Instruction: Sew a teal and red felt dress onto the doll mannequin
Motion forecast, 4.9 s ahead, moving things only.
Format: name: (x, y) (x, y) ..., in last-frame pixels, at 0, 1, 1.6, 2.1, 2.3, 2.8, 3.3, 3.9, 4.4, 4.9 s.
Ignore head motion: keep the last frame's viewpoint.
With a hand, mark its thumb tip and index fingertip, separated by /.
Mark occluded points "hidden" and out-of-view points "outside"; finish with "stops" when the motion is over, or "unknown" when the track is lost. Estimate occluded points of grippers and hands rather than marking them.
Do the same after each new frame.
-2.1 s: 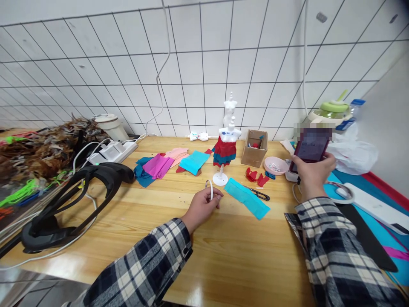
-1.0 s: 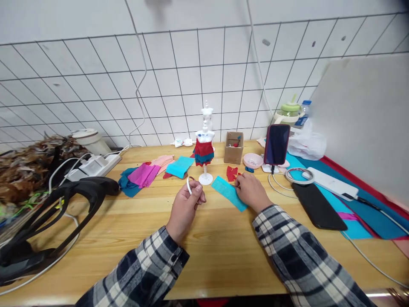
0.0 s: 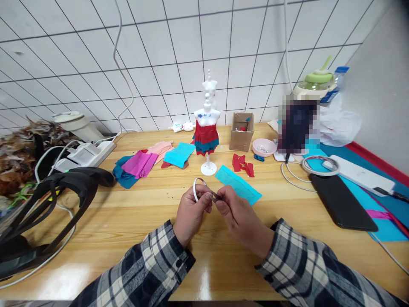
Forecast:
black thread snips: (217, 197) (218, 196) (219, 195) (219, 193) (225, 185) (219, 192) (235, 191) (240, 191) (243, 183) (243, 180)
thin white tape roll: (199, 189) (202, 190) (203, 190) (205, 191) (202, 190) (199, 189) (216, 193) (213, 189) (217, 181) (222, 186)
left hand: (212, 194)/(209, 196) (214, 192)/(209, 195) (214, 192)/(211, 195) (215, 191)/(211, 194) (214, 188)/(211, 191) (217, 192)/(213, 193) (219, 205)/(219, 219) (220, 202)/(225, 205) (220, 204)/(226, 200) (217, 203)/(222, 209)
right hand: (215, 202)/(216, 203) (217, 199)/(216, 202) (217, 198)/(216, 202) (217, 195)/(217, 199) (225, 188)/(224, 192) (223, 193)/(221, 195) (220, 193)/(217, 190) (222, 197)/(224, 195) (229, 184)/(232, 185) (232, 182)/(234, 183)

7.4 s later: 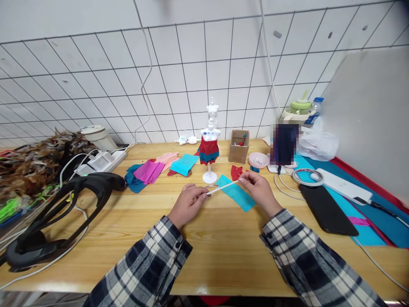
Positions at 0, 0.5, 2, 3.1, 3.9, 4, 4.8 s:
thin white tape roll: (201, 194) (202, 196) (211, 199) (190, 185) stops
small white tape piece: hidden hidden hidden (223, 194) (213, 190) (214, 189) (218, 194)
left hand: (207, 194)/(210, 197) (209, 194)/(210, 198) (214, 202)/(214, 210) (192, 191)/(195, 186) (213, 195)/(218, 194) (212, 195)/(218, 191) (217, 203)/(223, 197)
right hand: (238, 179)/(240, 181) (235, 182)/(237, 183) (221, 198)/(220, 200) (222, 192)/(223, 195) (225, 191)/(225, 188) (223, 194)/(220, 193) (221, 196)/(219, 196)

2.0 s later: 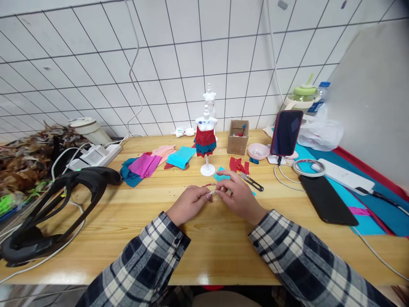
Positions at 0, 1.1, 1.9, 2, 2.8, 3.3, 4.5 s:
thin white tape roll: (208, 192) (187, 178) stops
small white tape piece: hidden (220, 187) (210, 183) (211, 182) (215, 186) (214, 191) (213, 191)
left hand: (211, 195)/(212, 203) (189, 185)/(192, 179) (210, 188)/(215, 187) (208, 188)/(215, 184) (214, 196)/(220, 190) (214, 192)/(214, 194) (212, 192)/(215, 196)
right hand: (218, 191)/(217, 193) (220, 185)/(221, 188) (223, 183)/(222, 180) (220, 187)/(218, 186) (218, 188)/(216, 189) (214, 189)/(214, 192) (216, 191)/(214, 192)

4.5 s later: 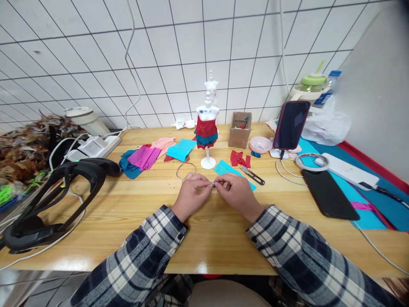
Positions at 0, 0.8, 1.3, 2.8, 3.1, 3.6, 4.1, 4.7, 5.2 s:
long teal fabric strip: (230, 171) (230, 171) (230, 171) (220, 170) (207, 188) (213, 195) stops
left hand: (212, 185)/(215, 188) (207, 184)/(211, 188) (210, 184)/(215, 187) (205, 179)/(211, 182) (205, 181)/(210, 184) (207, 184)/(210, 189) (207, 180)/(211, 186) (216, 184)/(217, 178) (232, 189)/(225, 186)
right hand: (216, 184)/(214, 185) (212, 186)/(208, 185) (215, 183)/(213, 183) (228, 172)/(226, 172) (211, 201)/(204, 199) (211, 183)/(208, 180) (215, 181)/(212, 175) (228, 170)/(227, 172) (234, 171)/(234, 173)

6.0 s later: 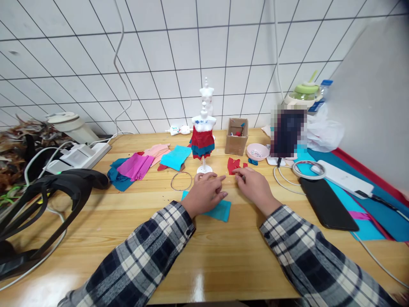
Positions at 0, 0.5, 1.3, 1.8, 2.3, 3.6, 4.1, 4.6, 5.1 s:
thin white tape roll: (181, 182) (181, 181) (204, 189) (204, 190) (200, 192) (198, 194) (199, 194) (200, 199) (201, 196)
left hand: (225, 194)/(220, 194) (174, 190)/(176, 188) (206, 206)/(217, 198) (201, 207)/(216, 196) (205, 205)/(211, 203) (205, 202)/(209, 202) (205, 203)/(209, 205) (203, 202)/(208, 202) (204, 199)/(204, 207)
right hand: (237, 177)/(233, 174) (220, 195)/(217, 196) (209, 203)/(212, 188) (210, 203)/(212, 190) (211, 201)/(209, 196) (212, 203)/(206, 198) (212, 200)/(208, 198) (211, 202)/(212, 202) (211, 202)/(209, 203)

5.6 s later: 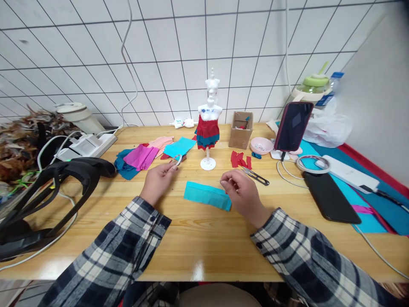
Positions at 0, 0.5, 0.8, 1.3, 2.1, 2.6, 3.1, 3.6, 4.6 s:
small white tape piece: (222, 181) (215, 186) (213, 190) (210, 182) (210, 187) (207, 192) (208, 188) (211, 191) (206, 189)
left hand: (178, 166)/(181, 168) (206, 185)/(206, 187) (214, 192)/(214, 200) (206, 188)/(219, 188) (211, 191)/(213, 196) (209, 193)/(213, 198) (209, 193)/(212, 201) (211, 194)/(213, 202) (205, 192)/(211, 198)
right hand: (223, 182)/(222, 185) (216, 187)/(218, 188) (213, 190)/(215, 192) (216, 190)/(212, 186) (214, 191)/(210, 192) (212, 195)/(207, 194) (214, 194)/(210, 191) (215, 193)/(212, 192) (213, 195)/(206, 193)

